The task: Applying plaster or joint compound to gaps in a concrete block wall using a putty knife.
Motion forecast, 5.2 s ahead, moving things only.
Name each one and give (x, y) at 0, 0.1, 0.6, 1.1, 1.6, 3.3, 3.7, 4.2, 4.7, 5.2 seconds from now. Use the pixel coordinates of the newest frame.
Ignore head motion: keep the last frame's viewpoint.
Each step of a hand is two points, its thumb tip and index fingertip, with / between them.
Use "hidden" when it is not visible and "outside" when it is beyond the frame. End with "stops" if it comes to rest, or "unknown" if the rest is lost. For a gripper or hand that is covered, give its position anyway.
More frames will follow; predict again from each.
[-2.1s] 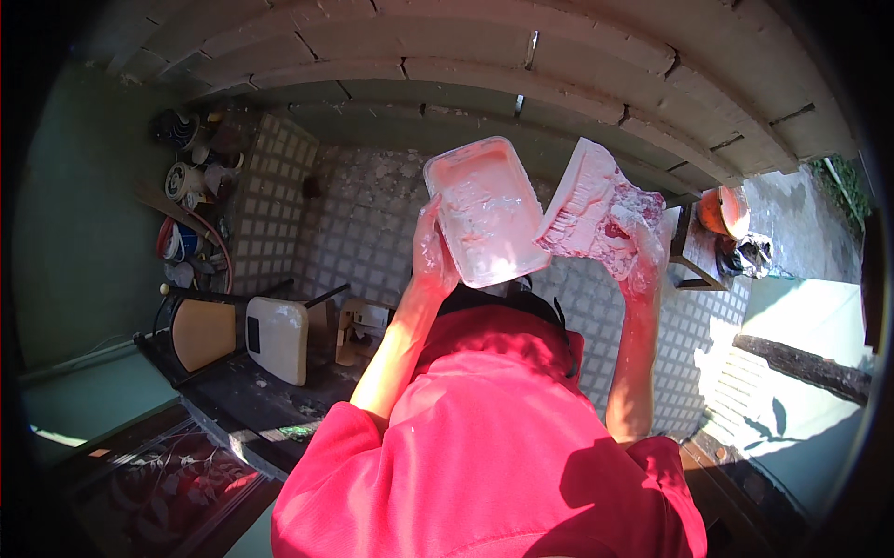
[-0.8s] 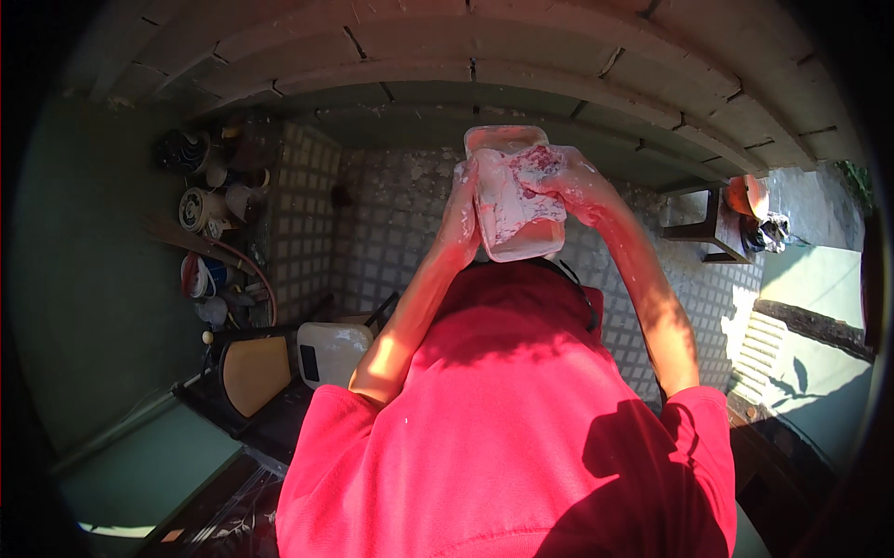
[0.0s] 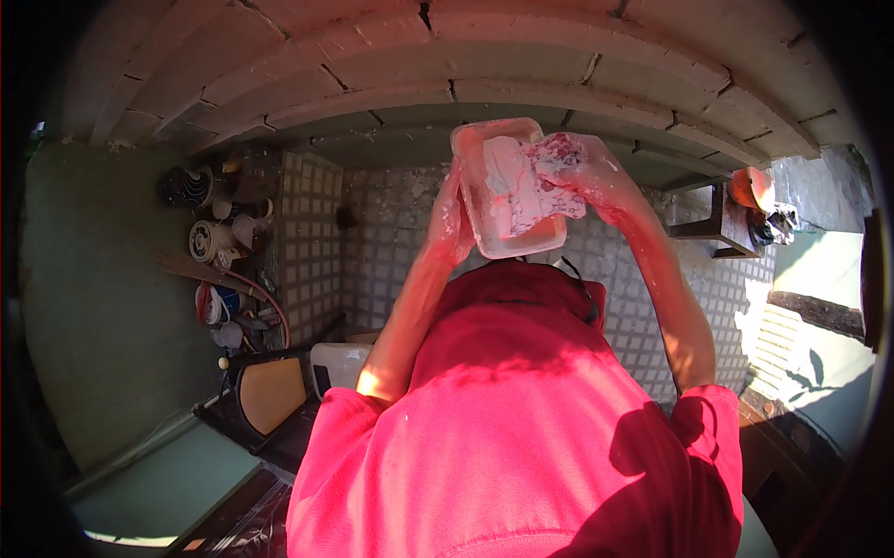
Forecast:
rectangular plastic plaster tub: (507, 188) (512, 185) (509, 183) (506, 180) (504, 177) (420, 225) (407, 230) (411, 235) (402, 243) (415, 244)
plaster-covered red putty knife: (531, 181) (529, 181) (523, 173) (509, 171) (512, 166) (540, 59) (478, 57) (423, 71) (501, 97) (589, 88)
right hand: (543, 171)/(534, 160) (539, 172)/(532, 162) (536, 165)/(528, 153) (523, 162)/(517, 150) (526, 158)/(515, 147) (527, 65)/(534, 61) (467, 71)/(485, 47) (423, 96)/(424, 68) (498, 118)/(497, 109) (585, 104)/(591, 94)

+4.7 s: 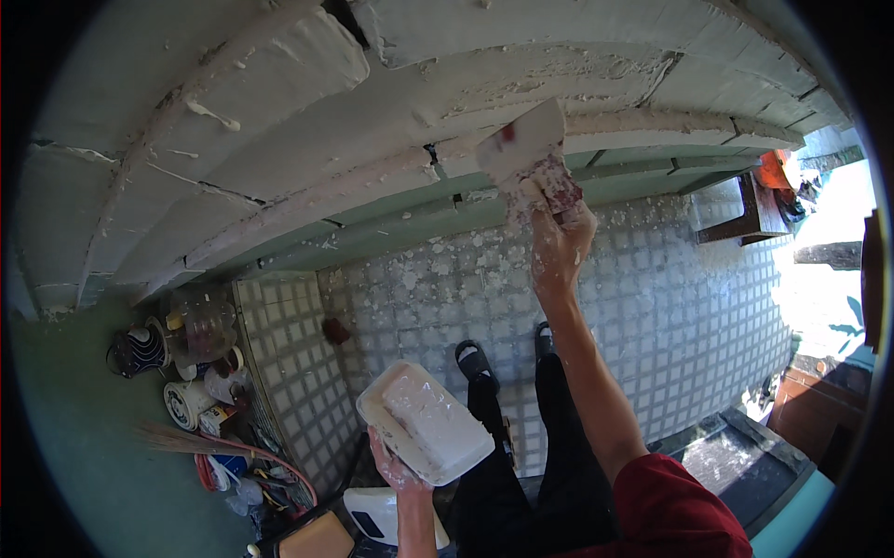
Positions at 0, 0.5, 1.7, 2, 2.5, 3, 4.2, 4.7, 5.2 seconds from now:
rectangular plastic plaster tub: (425, 423) (444, 421) (464, 420) (464, 420) (456, 419) (453, 426) (458, 431) (466, 429) (458, 432)
plaster-covered red putty knife: (531, 162) (665, 118) (579, 95) (648, 105) (546, 109) (546, 98) (558, 125) (572, 115) (526, 102)
left hand: (369, 432)/(384, 403) (384, 426)/(402, 397) (407, 419)/(425, 391) (404, 420)/(424, 390) (397, 422)/(415, 392) (393, 430)/(411, 399) (398, 438)/(415, 405) (407, 438)/(421, 405) (397, 441)/(413, 408)
right hand: (536, 205)/(529, 186) (668, 149)/(668, 128) (590, 130)/(598, 88) (634, 139)/(647, 107) (538, 151)/(558, 100) (543, 133)/(554, 93) (570, 149)/(578, 110) (587, 147)/(595, 108) (541, 153)/(546, 100)

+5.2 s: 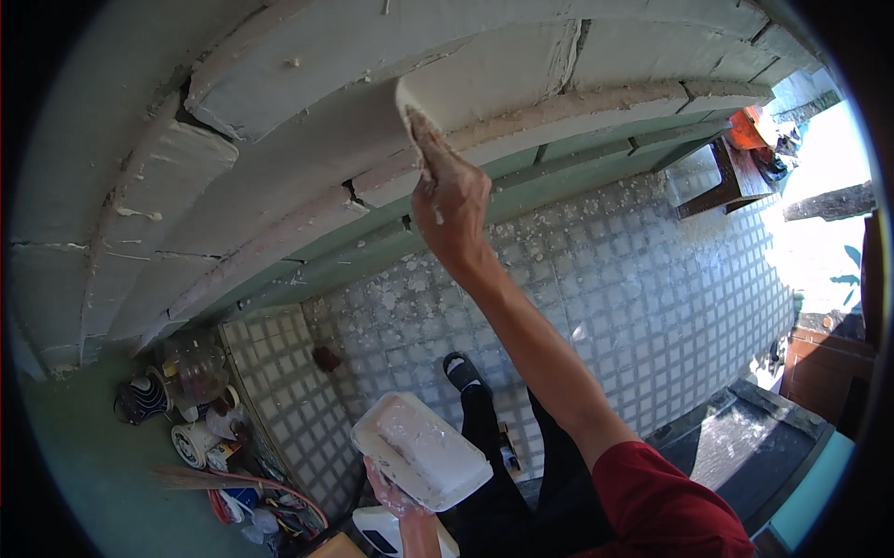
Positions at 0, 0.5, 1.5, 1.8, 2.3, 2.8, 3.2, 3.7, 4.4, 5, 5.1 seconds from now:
rectangular plastic plaster tub: (422, 452) (416, 452) (415, 447) (415, 451) (414, 448) (392, 462) (381, 461) (355, 460) (345, 490) stops
plaster-covered red putty knife: (416, 123) (467, 73) (389, 118) (528, 80) (557, 82) (331, 170) (400, 122) (409, 128) (202, 247) (354, 152) (315, 172)
left hand: (363, 465)/(377, 432) (358, 464)/(371, 434) (358, 461)/(372, 427) (356, 461)/(373, 429) (354, 460)/(371, 426) (335, 470)/(352, 441) (327, 469)/(346, 439) (306, 472)/(319, 440) (297, 502)/(311, 475) stops
right hand: (445, 170)/(437, 115) (455, 113)/(469, 54) (426, 137)/(409, 85) (528, 121)/(529, 61) (552, 117)/(552, 72) (359, 191)/(336, 152) (400, 155)/(398, 98) (395, 163)/(403, 117) (220, 268)/(189, 236) (347, 192)/(347, 150) (304, 216)/(299, 175)

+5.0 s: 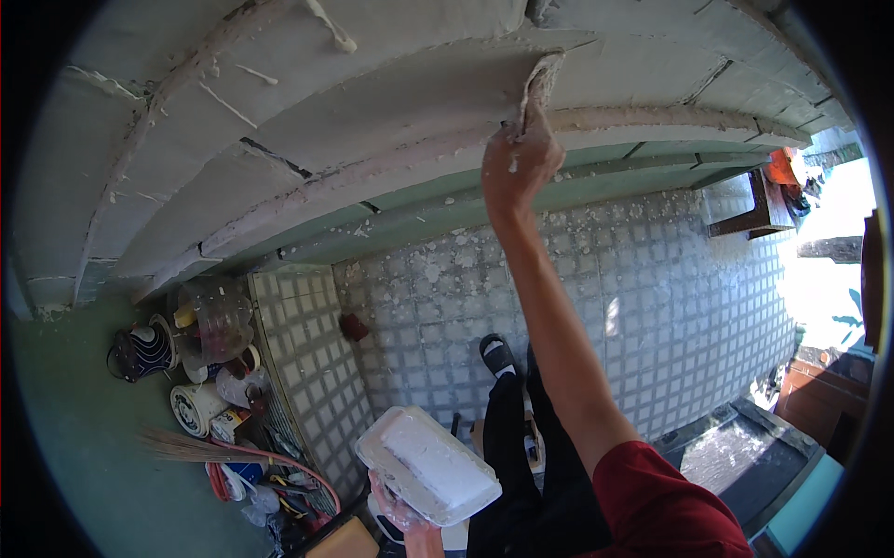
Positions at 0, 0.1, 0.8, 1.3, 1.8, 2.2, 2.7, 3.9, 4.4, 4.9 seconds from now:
rectangular plastic plaster tub: (427, 466) (422, 465) (423, 465) (455, 462) (437, 466) (422, 465) (417, 469) (426, 467) stops
plaster-covered red putty knife: (536, 92) (482, 99) (506, 103) (581, 105) (552, 125) (575, 149) (566, 98) (590, 121) (566, 104) (613, 99)
left hand: (368, 479)/(382, 446) (360, 479)/(376, 448) (361, 478)/(376, 445) (395, 485)/(404, 445) (378, 481)/(391, 448) (371, 489)/(364, 452) (362, 486)/(370, 452) (367, 479)/(383, 447) stops
right hand: (516, 128)/(528, 88) (450, 142)/(462, 97) (492, 139)/(496, 100) (575, 136)/(581, 100) (542, 157)/(537, 109) (579, 183)/(561, 144) (545, 122)/(557, 95) (571, 149)/(569, 148) (555, 142)/(561, 105) (603, 129)/(603, 121)

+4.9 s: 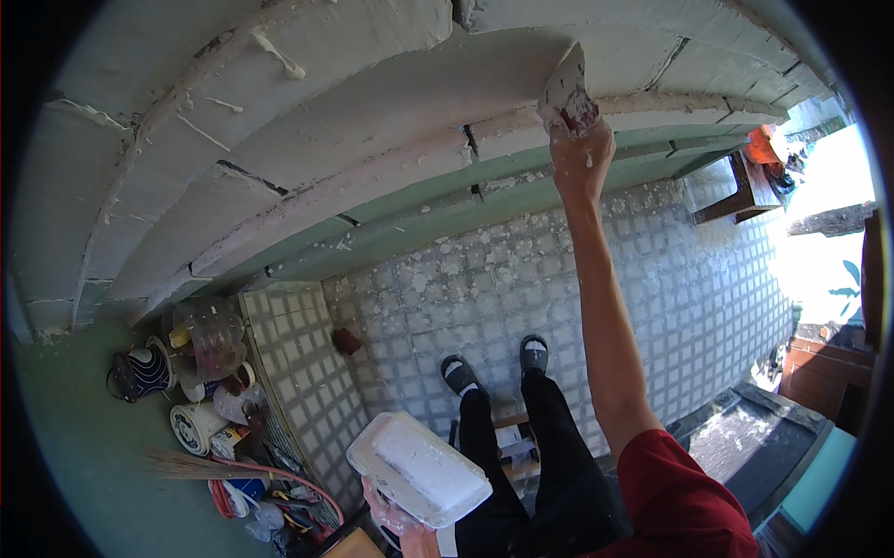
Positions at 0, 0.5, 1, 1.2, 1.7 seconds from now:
rectangular plastic plaster tub: (419, 469) (417, 466) (413, 471) (414, 469) (400, 473)
plaster-covered red putty knife: (567, 93) (408, 116) (478, 81) (378, 115) (355, 118)
left hand: (361, 485)/(376, 454) (355, 483)/(367, 451) (352, 486)/(369, 454) (353, 485)/(369, 451) (343, 486)/(359, 456)
right hand: (560, 124)/(560, 116) (445, 159)/(430, 92) (476, 124)/(481, 69) (408, 152)/(395, 90) (372, 160)/(358, 103)

